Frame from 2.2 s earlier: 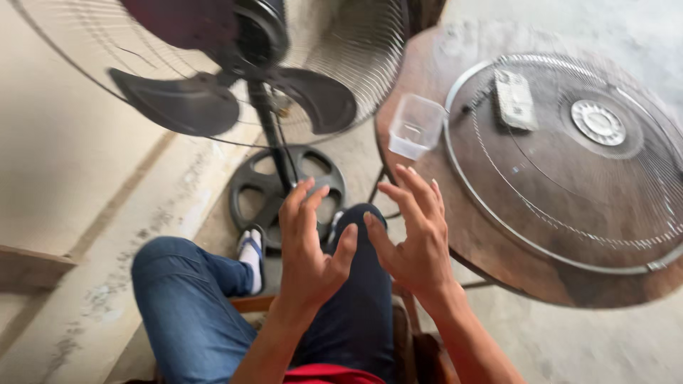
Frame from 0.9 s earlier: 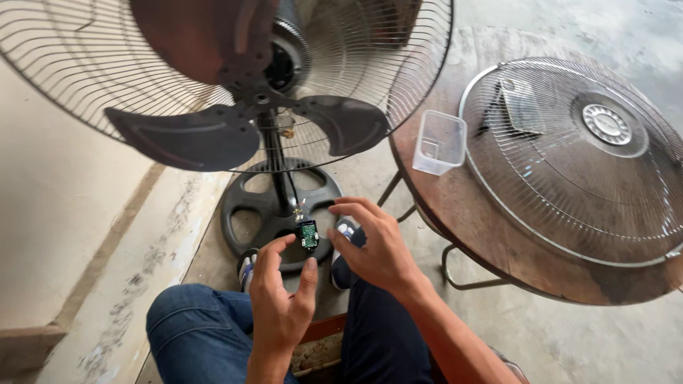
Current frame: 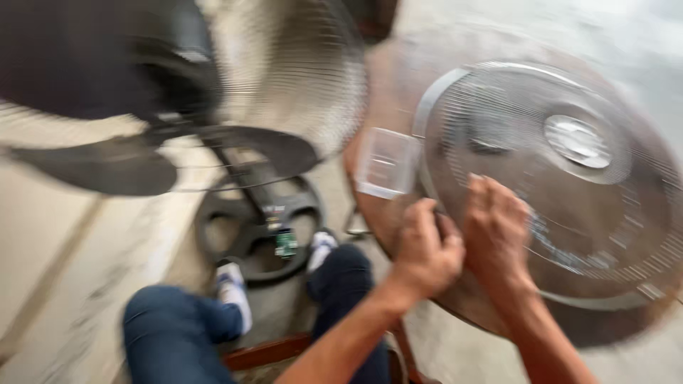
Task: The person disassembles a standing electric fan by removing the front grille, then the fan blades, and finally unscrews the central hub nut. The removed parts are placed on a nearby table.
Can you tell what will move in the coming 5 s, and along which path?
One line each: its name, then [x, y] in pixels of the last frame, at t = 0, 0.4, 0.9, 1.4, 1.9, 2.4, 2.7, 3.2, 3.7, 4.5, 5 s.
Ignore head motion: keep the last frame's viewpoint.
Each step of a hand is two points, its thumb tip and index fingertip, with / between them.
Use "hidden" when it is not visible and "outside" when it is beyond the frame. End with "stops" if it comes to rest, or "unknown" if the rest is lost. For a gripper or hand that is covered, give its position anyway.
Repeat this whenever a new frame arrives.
round wire front fan grille: [560, 171] [560, 171] [528, 172] [544, 177] [563, 166] [538, 159] [522, 151] [555, 166] [571, 173] [564, 180] [561, 183]
phone in a clear case: [490, 119] [490, 119] [490, 119] [490, 119] [490, 119] [490, 119] [490, 119] [511, 180] [514, 212] hidden hidden
left hand: [450, 226]/[430, 198] [458, 218]/[432, 197] [456, 194]/[446, 198] [450, 200]/[428, 196] [480, 203]/[480, 197] [496, 193]/[495, 190] [496, 200]/[494, 195] [491, 198]/[489, 195] [489, 197]/[485, 194] [468, 206]/[465, 203] [461, 208]/[461, 204]
right hand: [455, 215]/[480, 176] [457, 220]/[469, 180] [447, 225]/[456, 188] [453, 211]/[457, 170] [473, 239]/[482, 217] [409, 222]/[419, 206] [391, 214]/[405, 194] [490, 225]/[522, 211] [494, 236]/[544, 219] [504, 278]/[523, 259] [498, 293]/[508, 277]

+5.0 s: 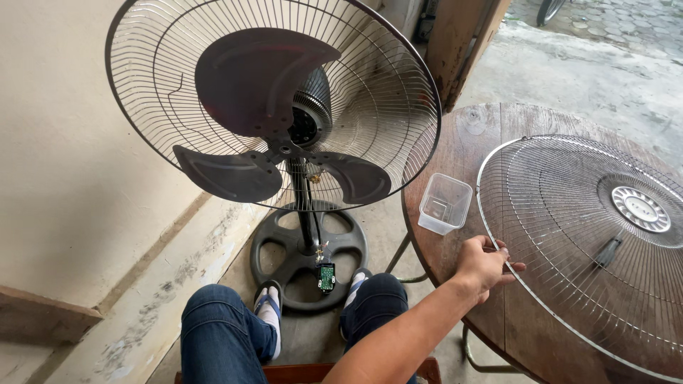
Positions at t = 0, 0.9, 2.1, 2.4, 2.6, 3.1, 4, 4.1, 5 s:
round wire front fan grille: [608, 235] [646, 242] [646, 242] [638, 236] [664, 235] [646, 226] [593, 230] [592, 232] [585, 229]
black-handled screwdriver: [609, 250] [609, 250] [609, 250] [609, 250] [609, 250] [609, 250] outside outside [481, 317]
left hand: [504, 251]/[504, 247] [492, 259]/[486, 256] [582, 358]/[620, 315] [598, 335]/[624, 313] [624, 326]/[654, 313] [630, 309]/[661, 297] [576, 316]/[609, 308] [576, 317]/[608, 309] [447, 317]/[455, 294]
right hand: [543, 344]/[553, 328] [503, 289]/[508, 274] [658, 358]/outside outside outside [629, 306]/[648, 301] outside outside [478, 328]/[463, 304]

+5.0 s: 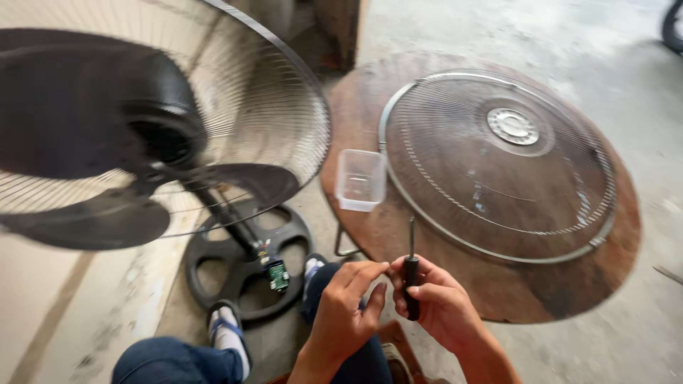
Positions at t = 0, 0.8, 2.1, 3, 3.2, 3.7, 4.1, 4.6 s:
black-handled screwdriver: [412, 275] [182, 347] [156, 371] [136, 355] [134, 358] [142, 334] [180, 292] [229, 268]
three-blade metal fan propeller: [144, 181] [144, 181] [144, 181] [144, 181] [144, 181] [144, 181] [249, 156] [232, 171]
left hand: [381, 287]/[383, 263] [192, 305]/[199, 294] [191, 306]/[209, 293] [188, 294]/[201, 279] [191, 295]/[207, 283] [139, 265]/[111, 243] [158, 203]/[148, 189] [180, 208]/[182, 201]
right hand: [412, 286]/[396, 267] [252, 339]/[251, 327] [233, 345]/[244, 330] [233, 316]/[221, 311] [231, 320]/[225, 311] [235, 298]/[231, 289] [264, 270]/[262, 262] [280, 270]/[275, 263]

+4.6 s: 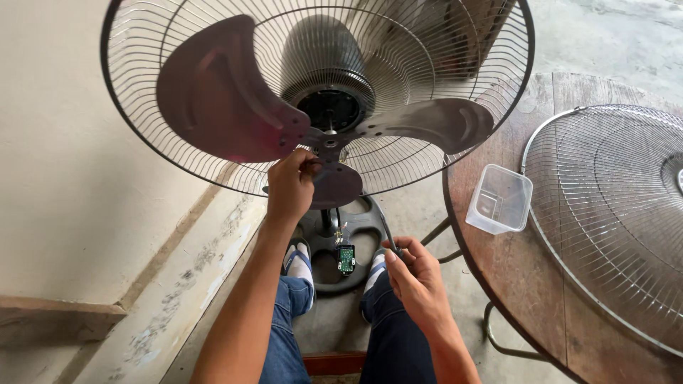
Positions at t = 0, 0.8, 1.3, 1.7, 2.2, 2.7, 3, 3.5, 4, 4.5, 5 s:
black-handled screwdriver: [391, 242] [470, 244] [494, 266] [492, 269] [517, 282] [517, 282] [517, 282] [517, 282] [517, 282] [517, 282] [539, 263]
three-blade metal fan propeller: [330, 143] [325, 140] [328, 140] [327, 140] [332, 153] [317, 162] [330, 199] [321, 219] [328, 235] [322, 240] [340, 249]
left hand: [308, 166]/[313, 161] [326, 151]/[315, 136] [333, 146]/[332, 130] [333, 145]/[334, 131] [336, 158]/[336, 139] [321, 166]/[319, 154] [336, 201]/[337, 191] [324, 227]/[322, 211] [324, 239]/[327, 226] [314, 242]/[316, 228] [332, 249]/[332, 236]
right hand: [389, 255]/[383, 247] [464, 264]/[465, 247] [515, 279]/[522, 262] [521, 291]/[541, 279] [525, 294]/[547, 291] [456, 274]/[473, 265] [364, 257]/[379, 222] [459, 259]/[468, 243] [479, 249]/[462, 249] [476, 258]/[498, 234] [534, 266]/[534, 250]

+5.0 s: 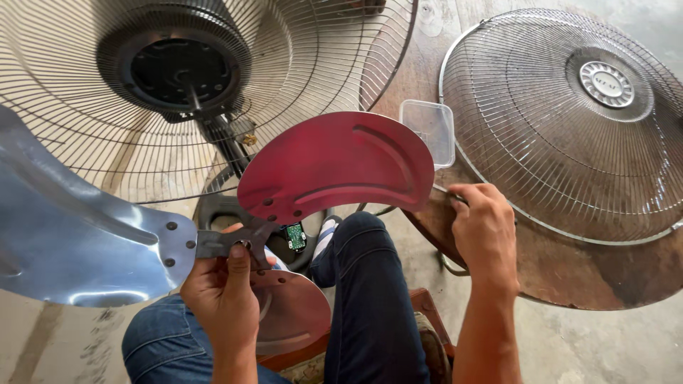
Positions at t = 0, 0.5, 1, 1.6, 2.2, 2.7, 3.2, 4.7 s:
black-handled screwdriver: [457, 196] [475, 192] [479, 204] stops
three-blade metal fan propeller: [243, 243] [269, 239] [284, 232] [307, 238] [349, 214] [400, 195] [341, 197] [552, 134]
left hand: [241, 244]/[240, 228] [270, 238]/[268, 222] [280, 234]/[281, 220] [302, 240]/[307, 227] [344, 223]/[345, 196] [243, 259]/[242, 217] [170, 278]/[171, 257] [406, 174]/[387, 140]
right hand: [458, 199]/[456, 183] [471, 195]/[484, 174] [454, 201]/[445, 191] [477, 199]/[464, 202] [396, 293]/[391, 266] [463, 267]/[460, 254] [452, 234]/[448, 223] outside

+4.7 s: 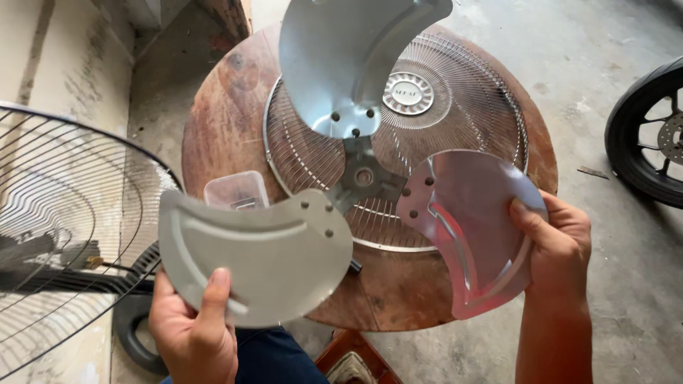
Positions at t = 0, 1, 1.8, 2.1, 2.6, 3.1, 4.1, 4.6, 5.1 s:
black-handled screwdriver: [355, 266] [355, 266] [355, 266] [355, 266] [355, 266] [355, 266] [350, 240] [357, 239] [249, 274]
three-blade metal fan propeller: [364, 176] [411, 91] [412, 90] [416, 100] stops
left hand: [222, 275]/[197, 240] [315, 141]/[277, 115] [381, 169]/[362, 145] [386, 197]/[372, 169] [299, 293]/[289, 263] outside/[159, 372] [307, 333]/[307, 316] [279, 327]/[280, 312] [147, 338]/[161, 321]
right hand: [521, 204]/[510, 186] [509, 131]/[500, 123] [487, 163]/[482, 146] [497, 172]/[521, 152] [405, 231]/[464, 185] [169, 379]/[155, 333] [347, 254]/[358, 236] [357, 257]/[365, 244] [242, 309]/[233, 285]

